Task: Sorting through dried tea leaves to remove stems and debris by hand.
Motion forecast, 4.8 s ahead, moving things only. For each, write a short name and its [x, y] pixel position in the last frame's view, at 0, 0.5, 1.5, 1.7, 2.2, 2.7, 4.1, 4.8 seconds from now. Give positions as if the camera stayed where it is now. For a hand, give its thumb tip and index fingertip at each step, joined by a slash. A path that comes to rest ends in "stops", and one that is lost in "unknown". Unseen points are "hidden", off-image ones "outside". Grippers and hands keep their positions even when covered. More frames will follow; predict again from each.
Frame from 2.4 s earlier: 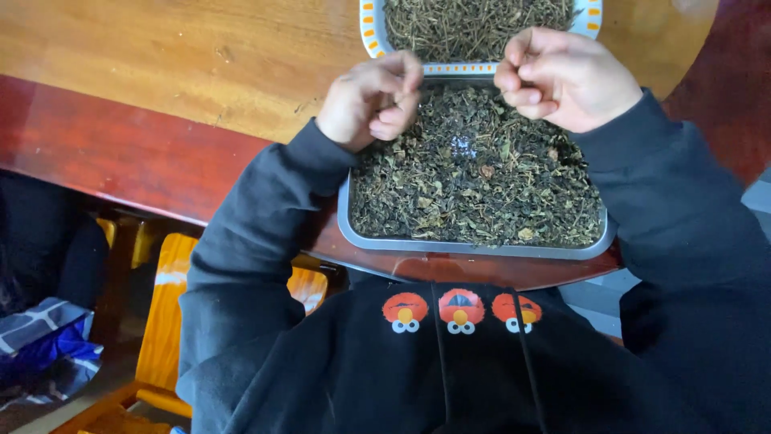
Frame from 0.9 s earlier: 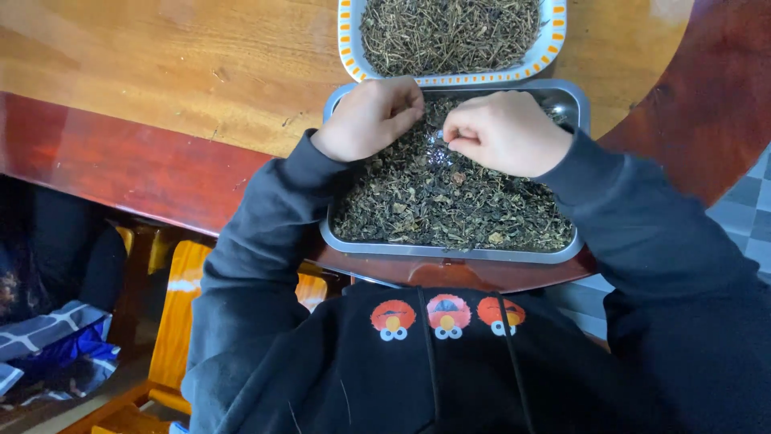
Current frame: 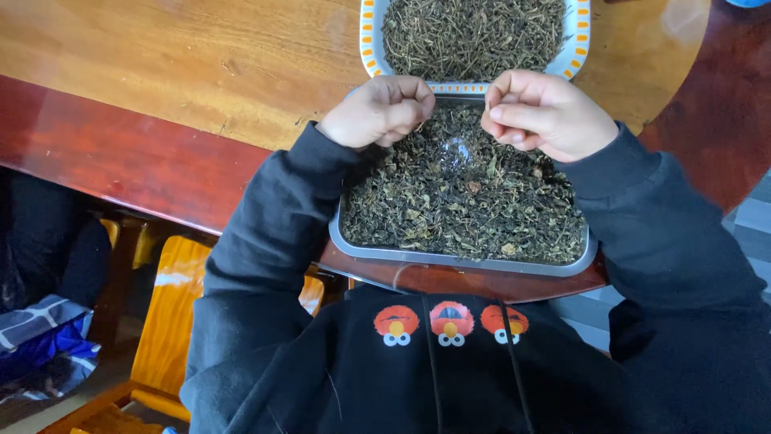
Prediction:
white and orange basket of tea stems: [475, 34] [475, 34] [470, 38] [469, 43] [470, 39] [473, 50] stops
left hand: [424, 114]/[424, 117] outside/[444, 6] [427, 92]/[435, 90] [425, 90]/[433, 92] [456, 108]/[455, 103] [454, 164]/[463, 162] [436, 99]/[438, 106] [434, 98]/[443, 109]
right hand: [493, 114]/[492, 112] [482, 20]/[474, 11] [515, 91]/[513, 90] [512, 94]/[509, 93] [502, 113]/[496, 108] [514, 99]/[508, 99] [474, 162]/[463, 162] [443, 149]/[423, 151]

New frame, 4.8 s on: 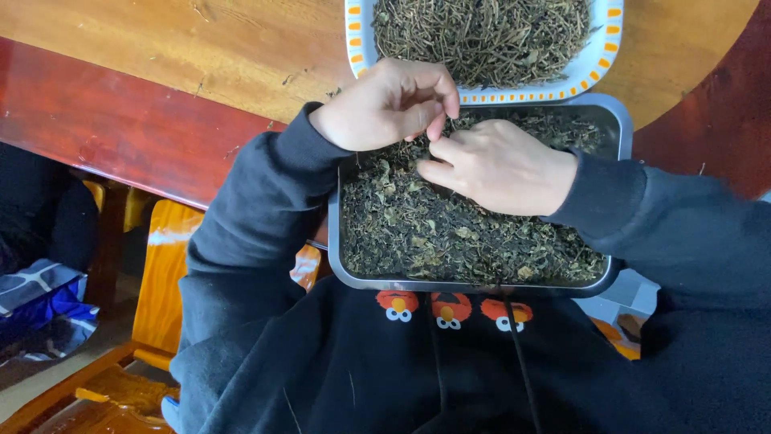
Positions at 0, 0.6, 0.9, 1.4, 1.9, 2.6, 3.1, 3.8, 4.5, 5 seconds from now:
left hand: [442, 107]/[454, 120] [457, 167]/[461, 167] [449, 173]/[450, 158] [451, 166]/[458, 166] [447, 165]/[449, 166] [461, 187]/[466, 183] [448, 176]/[451, 171] [472, 167]/[457, 168] [458, 107]/[461, 128] [462, 125]/[467, 141]
right hand: [453, 160]/[430, 164] [506, 165]/[500, 167] [521, 133]/[509, 124] [524, 125]/[505, 129] [501, 174]/[487, 175] [502, 158]/[496, 159] [494, 178]/[491, 169] [496, 166]/[503, 166] [493, 171]/[484, 174] [475, 186]/[476, 182]

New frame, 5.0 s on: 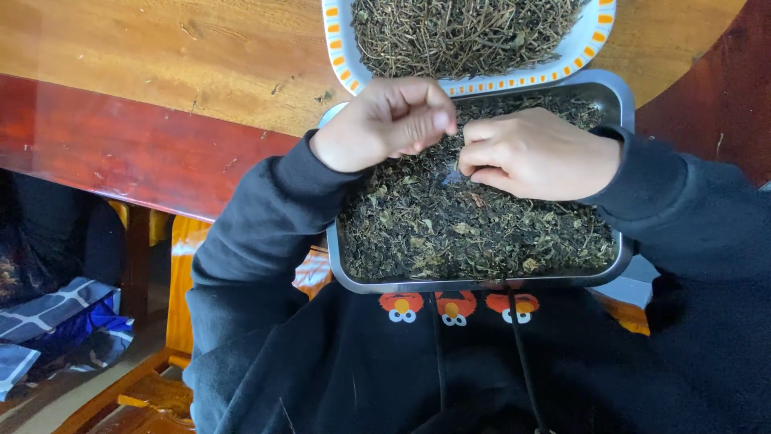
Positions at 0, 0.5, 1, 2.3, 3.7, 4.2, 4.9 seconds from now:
small bunch of picked tea stems: hidden hidden hidden hidden [519, 106] [523, 118] [528, 132]
left hand: [445, 117]/[454, 133] [417, 157]/[419, 167] [410, 141]/[408, 157] [447, 159]/[446, 162] [446, 166]/[422, 165] [443, 169]/[428, 164] [455, 197]/[463, 193]
right hand: [472, 177]/[474, 173] [482, 169]/[486, 167] [490, 189]/[485, 182] [514, 188]/[510, 182] [508, 123]/[510, 130] [506, 183]/[493, 180] [504, 153]/[504, 160]

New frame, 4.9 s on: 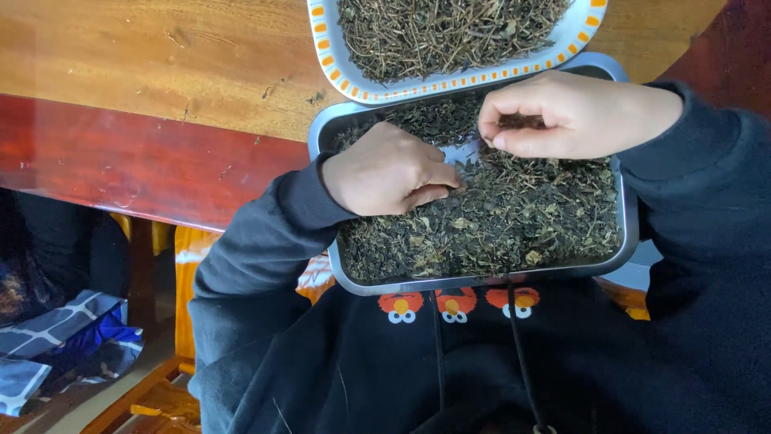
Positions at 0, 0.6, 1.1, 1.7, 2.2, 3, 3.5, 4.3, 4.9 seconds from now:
small bunch of picked tea stems: [520, 122] [526, 80] [523, 81] [547, 96] [527, 109] [494, 129] hidden hidden hidden
left hand: [450, 192]/[458, 187] [454, 187]/[448, 179] [439, 134]/[474, 123] [444, 129]/[441, 134] [446, 141]/[449, 139] [418, 107]/[418, 109] [412, 107]/[409, 109] [406, 112]/[432, 101] [408, 103]/[430, 106]
right hand: [498, 145]/[498, 152] [528, 78]/[515, 74] [502, 103]/[489, 110] [506, 120]/[501, 119] [474, 157]/[462, 152] [474, 165]/[478, 165] [511, 154]/[500, 150] [460, 142]/[465, 144] [498, 131]/[508, 119]

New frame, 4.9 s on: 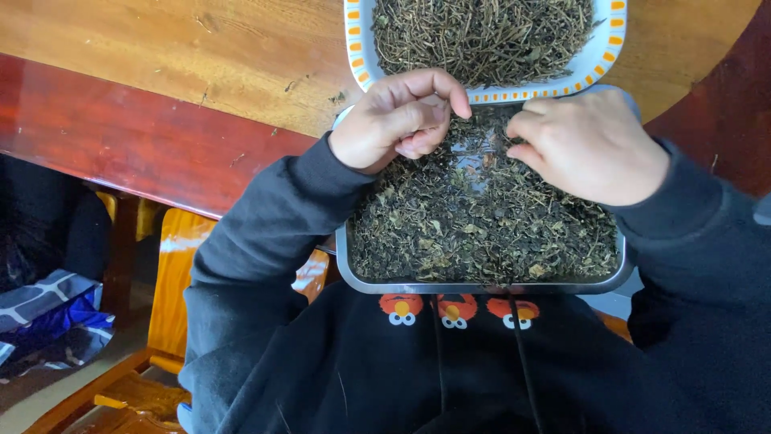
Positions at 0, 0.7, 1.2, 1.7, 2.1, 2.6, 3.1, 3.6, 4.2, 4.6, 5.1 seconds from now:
small bunch of picked tea stems: hidden hidden [420, 136] hidden hidden hidden [436, 126] [439, 134] [434, 132] [434, 132] hidden
small bunch of picked tea stems: hidden hidden [559, 144] [543, 113] [542, 110] [546, 116] [549, 121] [553, 127] hidden hidden hidden
left hand: [443, 109]/[464, 114] [444, 112]/[465, 117] [444, 114]/[466, 116] [471, 149]/[462, 153] [463, 141]/[456, 157] [443, 155]/[447, 161] [423, 126]/[431, 123] [447, 78]/[453, 137] [453, 88]/[459, 140] [455, 90]/[462, 145] [459, 28]/[467, 45]
right hand: [514, 148]/[524, 138] [535, 197]/[548, 193] [536, 169]/[546, 175] [541, 125]/[520, 127] [533, 125]/[510, 128] [557, 170]/[546, 170] [544, 164]/[541, 168] [545, 143]/[527, 151] [507, 173]/[512, 174] [539, 86]/[523, 53] [536, 137]/[522, 101]

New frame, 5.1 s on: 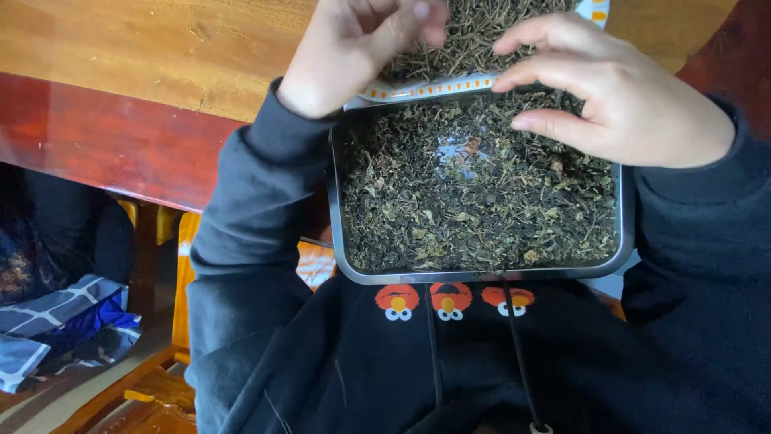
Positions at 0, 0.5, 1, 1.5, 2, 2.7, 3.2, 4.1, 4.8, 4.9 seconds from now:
left hand: [428, 17]/[440, 34] [430, 155]/[432, 156] [424, 149]/[426, 156] [431, 143]/[433, 149] [416, 123]/[431, 128] [422, 125]/[438, 127] [423, 124]/[439, 126] [423, 135]/[434, 137] [463, 194]/[455, 176] [465, 192]/[454, 177]
right hand: [519, 122]/[502, 87] [516, 132]/[494, 104] [516, 135]/[493, 104] [521, 151]/[495, 120] [512, 222]/[468, 199] [526, 202]/[499, 179] [489, 220]/[443, 195] [451, 188]/[452, 179] [499, 109]/[492, 114] [496, 112]/[488, 115]

